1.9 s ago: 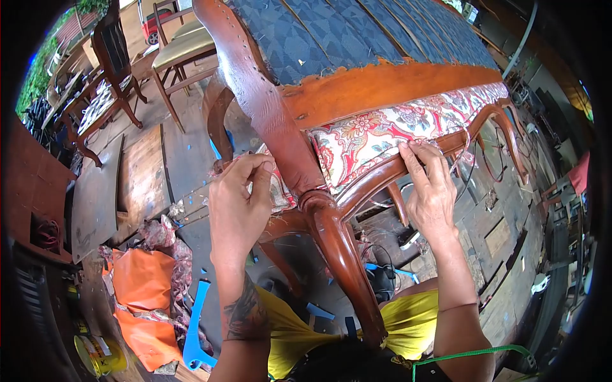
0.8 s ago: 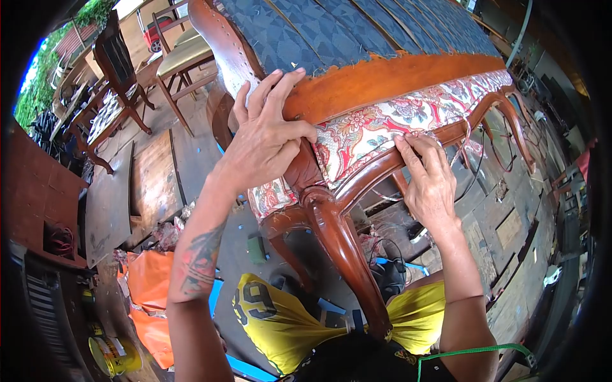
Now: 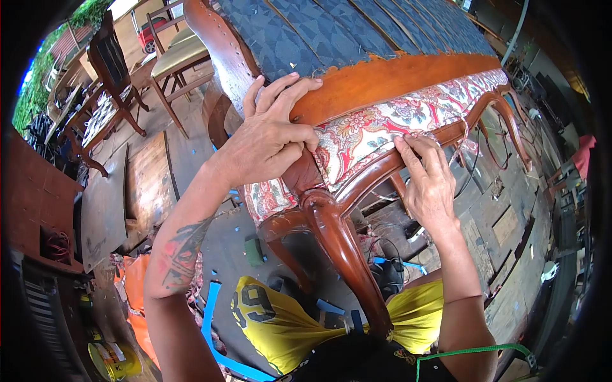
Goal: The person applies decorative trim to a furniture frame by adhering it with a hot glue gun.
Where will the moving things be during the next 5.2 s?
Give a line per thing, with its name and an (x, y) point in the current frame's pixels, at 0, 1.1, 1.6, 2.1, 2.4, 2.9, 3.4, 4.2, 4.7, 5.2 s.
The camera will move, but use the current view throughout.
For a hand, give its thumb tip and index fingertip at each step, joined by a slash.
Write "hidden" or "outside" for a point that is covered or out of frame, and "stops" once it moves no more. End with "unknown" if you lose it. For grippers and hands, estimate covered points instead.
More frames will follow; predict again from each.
floral fabric trim cord: (406, 136) (410, 135) (413, 135) (412, 135) (412, 135) (414, 134) (417, 137) (430, 135) (432, 139) (436, 141)
left hand: (290, 144)/(302, 146) (296, 142)/(305, 148) (292, 153)/(304, 152) (285, 148)/(307, 127) (273, 166)/(280, 147) (335, 176)/(350, 161) (380, 145)/(396, 140) (385, 140)/(407, 136) (391, 139)/(405, 136) (392, 138)/(405, 133)
right hand: (415, 169)/(399, 138) (415, 170)/(399, 139) (416, 167)/(405, 139) (416, 166)/(405, 138) (421, 167)/(406, 140) (422, 164)/(407, 140) (425, 158)/(415, 139) (434, 146)/(425, 134) (447, 229)/(437, 226) (400, 285)/(391, 288)

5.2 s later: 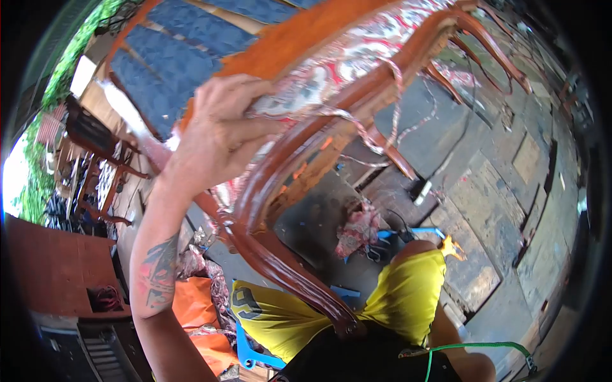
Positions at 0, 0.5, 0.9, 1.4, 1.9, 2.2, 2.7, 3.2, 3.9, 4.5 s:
floral fabric trim cord: (330, 112) (308, 116) (309, 115) (310, 115) (315, 114) (319, 113) (320, 113) (319, 112) (314, 113) (313, 112)
left hand: (263, 140)/(277, 125) (253, 129)/(279, 127) (252, 124)/(282, 129) (250, 124)/(284, 125) (250, 132)/(276, 126) (248, 126)/(278, 123) stops
right hand: (401, 262)/(393, 266) (407, 262)/(400, 266) (403, 251)/(398, 255) (416, 252)/(410, 255) (420, 256)/(415, 259) (421, 258)/(416, 260) (418, 263)/(413, 265) (414, 262)/(409, 264) (416, 265)/(412, 267) (417, 268)/(414, 269)

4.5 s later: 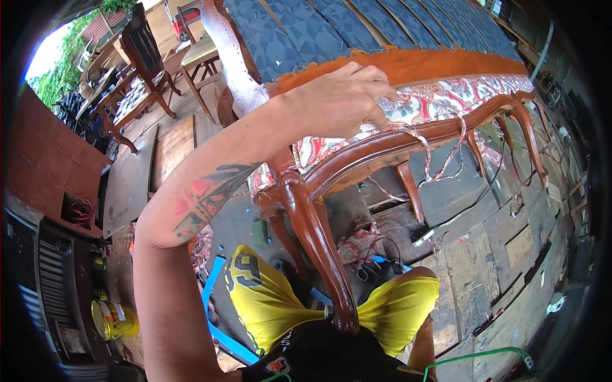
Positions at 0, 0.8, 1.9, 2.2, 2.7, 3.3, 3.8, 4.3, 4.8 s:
yellow hot glue gun: (436, 297) (436, 297) (473, 268) (501, 242) (418, 208) (307, 154) (274, 138) (252, 140) (254, 130)
left hand: (354, 109)/(381, 124) (346, 100)/(356, 104) (355, 121)/(382, 126) (360, 124)/(381, 129) (341, 115)/(371, 110) (291, 131)/(336, 96) (294, 127)/(326, 109) (296, 122)/(324, 107) (294, 111)/(327, 88)
right hand: (400, 298)/(396, 299) (410, 302)/(409, 303) (459, 263)/(460, 259) (481, 243)/(480, 229) (427, 246)/(403, 229) (350, 196)/(348, 181) (327, 178)/(338, 172) (312, 163)/(324, 168) (308, 152)/(321, 161)

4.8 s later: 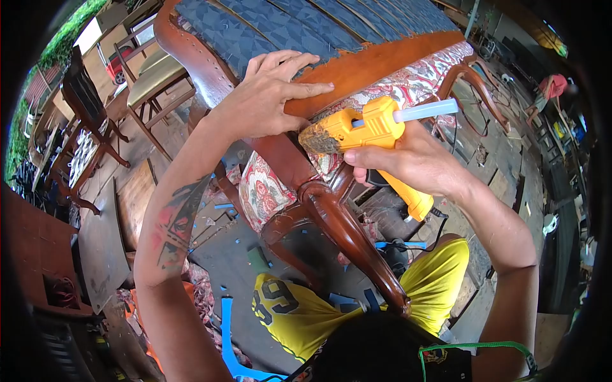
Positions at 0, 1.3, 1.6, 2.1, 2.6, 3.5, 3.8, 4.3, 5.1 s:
yellow hot glue gun: (365, 132) (343, 109) (344, 108) (343, 108) (344, 109) (347, 109) (349, 109) (354, 111) (358, 114)
left hand: (293, 119)/(328, 90) (184, 197)/(186, 187) (187, 197)/(188, 188) (190, 195)/(191, 186) stops
right hand: (349, 154)/(356, 161) (336, 140)/(344, 140) (338, 140)/(345, 137) (336, 142)/(343, 138) (339, 142)/(346, 139) (341, 143)/(347, 142) (343, 144)/(347, 142) (346, 148)/(350, 144) (350, 153)/(356, 148)

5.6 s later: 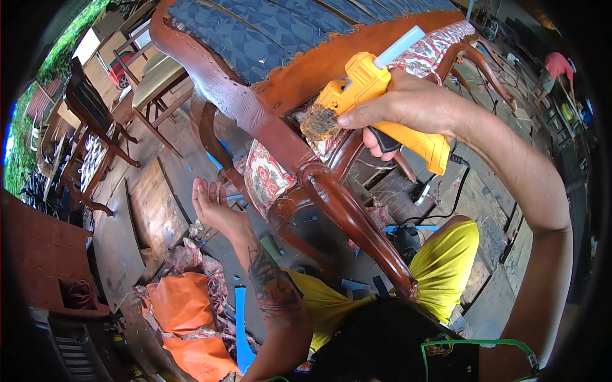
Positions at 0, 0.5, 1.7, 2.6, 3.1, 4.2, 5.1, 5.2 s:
yellow hot glue gun: (361, 94) (359, 93) (512, 157) (467, 158) (457, 242) hidden hidden hidden
floral fabric trim cord: hidden hidden (400, 99) (400, 99) (400, 99) (386, 92) stops
left hand: (197, 187)/(197, 179) (200, 184)/(198, 177) (260, 123)/(277, 114) (243, 134)/(250, 124) (217, 162)/(203, 135) (275, 120)/(285, 124) stops
right hand: (340, 125)/(348, 126) (339, 127)/(348, 125) (523, 156)/(500, 140) (480, 148)/(464, 142) (453, 236)/(452, 235) (314, 142)/(316, 140) (310, 136)/(315, 142) (310, 138)/(312, 144)

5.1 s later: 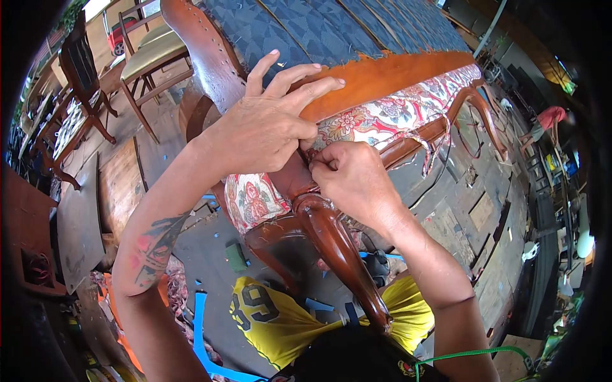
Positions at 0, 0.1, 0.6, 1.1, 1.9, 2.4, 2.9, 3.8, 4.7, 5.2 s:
right hand: (319, 163)/(319, 169) (318, 166)/(317, 171) (329, 166)/(316, 163) (331, 172)/(314, 163) (327, 176)/(308, 166) (322, 187)/(305, 168) (315, 202)/(309, 162) (310, 199)/(307, 164) (304, 207)/(311, 166) (306, 205)/(309, 164)

